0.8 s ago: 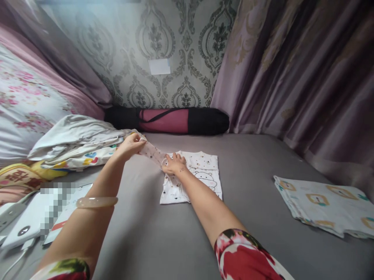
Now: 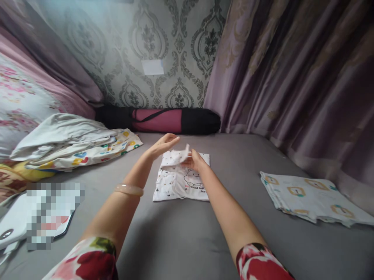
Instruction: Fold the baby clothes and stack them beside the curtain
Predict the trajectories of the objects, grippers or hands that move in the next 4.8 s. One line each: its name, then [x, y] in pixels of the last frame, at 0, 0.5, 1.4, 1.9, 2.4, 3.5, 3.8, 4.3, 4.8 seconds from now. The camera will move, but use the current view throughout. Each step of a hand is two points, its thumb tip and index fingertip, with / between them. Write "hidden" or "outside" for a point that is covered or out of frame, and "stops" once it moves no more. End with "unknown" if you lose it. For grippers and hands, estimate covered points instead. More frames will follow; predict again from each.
left hand: [176, 139]/[175, 139] [166, 164]/[170, 155] [169, 157]/[171, 151] [176, 163]/[173, 155] [176, 164]/[173, 157] [177, 202]/[178, 183] [162, 203]/[165, 198] [161, 192]/[163, 192] [157, 195]/[167, 190]
right hand: [190, 149]/[183, 154] [186, 157]/[184, 149] [181, 160]/[181, 152] [178, 162]/[179, 155] [186, 163]/[186, 156] [191, 196]/[188, 182] [206, 204]/[199, 198] [210, 200]/[200, 195] [213, 195]/[200, 191]

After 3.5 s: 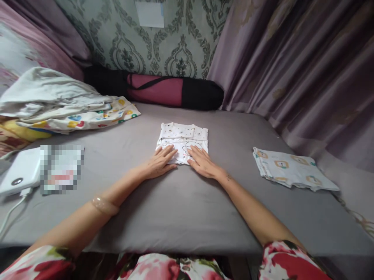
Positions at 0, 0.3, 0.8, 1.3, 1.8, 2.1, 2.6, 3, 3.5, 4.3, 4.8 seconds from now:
white speckled baby shirt: [183, 144] [183, 145] [183, 143] [183, 144] [182, 147] [182, 160] [183, 151] [183, 148] stops
left hand: [176, 166]/[177, 152] [163, 166]/[165, 163] [162, 157]/[163, 158] [158, 159]/[166, 156] [149, 162]/[163, 162] [144, 179]/[160, 179] [157, 150]/[161, 149] [160, 141]/[164, 139] [162, 138]/[162, 139] [172, 138]/[173, 132] [179, 148]/[175, 140]
right hand: [189, 162]/[186, 151] [202, 169]/[196, 164] [206, 166]/[198, 162] [209, 163]/[198, 159] [215, 167]/[201, 165] [219, 184]/[202, 182] [214, 156]/[205, 151] [209, 145]/[203, 142] [207, 142]/[206, 143] [188, 142]/[186, 135] [181, 150]/[178, 141]

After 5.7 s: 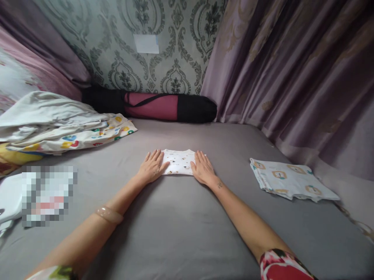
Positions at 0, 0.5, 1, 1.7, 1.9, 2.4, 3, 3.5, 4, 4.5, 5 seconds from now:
white speckled baby shirt: [179, 163] [179, 162] [178, 162] [179, 162] [180, 163] [178, 163] [178, 162] [180, 163] [180, 153] [180, 166] [180, 170]
left hand: [169, 163]/[164, 153] [161, 159]/[161, 152] [157, 157]/[159, 153] [156, 156]/[159, 153] [155, 155]/[159, 152] [149, 152]/[155, 150] [156, 153]/[156, 149] [163, 156]/[160, 152] [160, 145]/[162, 140] [153, 171]/[160, 171] [156, 173]/[166, 170]
right hand: [192, 162]/[196, 153] [194, 160]/[197, 151] [186, 161]/[188, 152] [172, 162]/[173, 152] [168, 162]/[170, 153] [156, 159]/[159, 149] [185, 154]/[184, 147] [197, 157]/[199, 156] [201, 149]/[203, 147] [208, 172]/[199, 172] [202, 176]/[192, 170]

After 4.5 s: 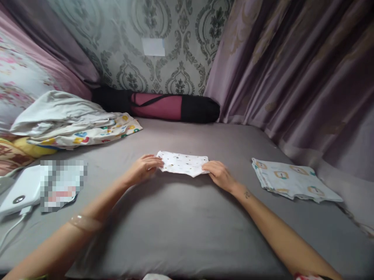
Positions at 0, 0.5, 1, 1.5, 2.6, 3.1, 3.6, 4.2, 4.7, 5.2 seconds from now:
left hand: [157, 167]/[164, 167] [160, 169]/[170, 166] [179, 165]/[180, 156] [172, 165]/[173, 156] [157, 159]/[160, 153] [153, 157]/[157, 152] [152, 154]/[156, 152] [156, 157]/[153, 160] [162, 160]/[158, 164] [176, 148]/[170, 142]
right hand: [210, 170]/[201, 170] [205, 173]/[195, 168] [181, 168]/[181, 155] [189, 164]/[190, 153] [176, 165]/[175, 155] [164, 164]/[166, 153] [152, 163]/[155, 152] [211, 157]/[208, 160] [204, 168]/[206, 170] [210, 165]/[212, 165]

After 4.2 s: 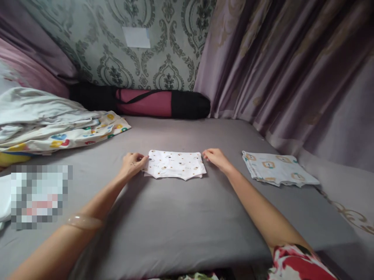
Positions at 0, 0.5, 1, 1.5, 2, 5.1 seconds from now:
white speckled baby shirt: [175, 165] [179, 166] [198, 163] [244, 160] [281, 165] hidden
left hand: [147, 156]/[145, 160] [154, 159]/[150, 163] [167, 146]/[161, 139] [224, 144]/[225, 141] [260, 159]/[264, 151] [77, 135]/[85, 135]
right hand: [204, 152]/[201, 156] [197, 164]/[200, 166] [203, 161]/[204, 160] [266, 160]/[269, 159] [310, 164]/[311, 159] unknown

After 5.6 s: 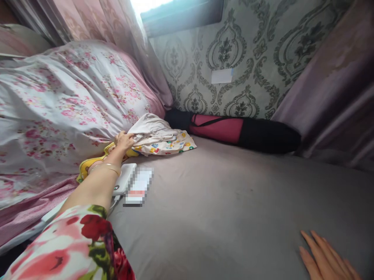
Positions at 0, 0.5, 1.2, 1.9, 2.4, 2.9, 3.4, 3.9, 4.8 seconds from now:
plain white baby shirt: [148, 128] [157, 127] [215, 148] [266, 185] [290, 225] [297, 237] [308, 247] [330, 265] [312, 249]
left hand: [132, 139]/[134, 136] [150, 117]/[152, 110] [214, 124]/[214, 101] [241, 172]/[268, 153] [260, 190]/[263, 188] [266, 197]/[257, 190] [284, 201]/[302, 199] [334, 222]/[307, 222] [260, 218]/[255, 215]

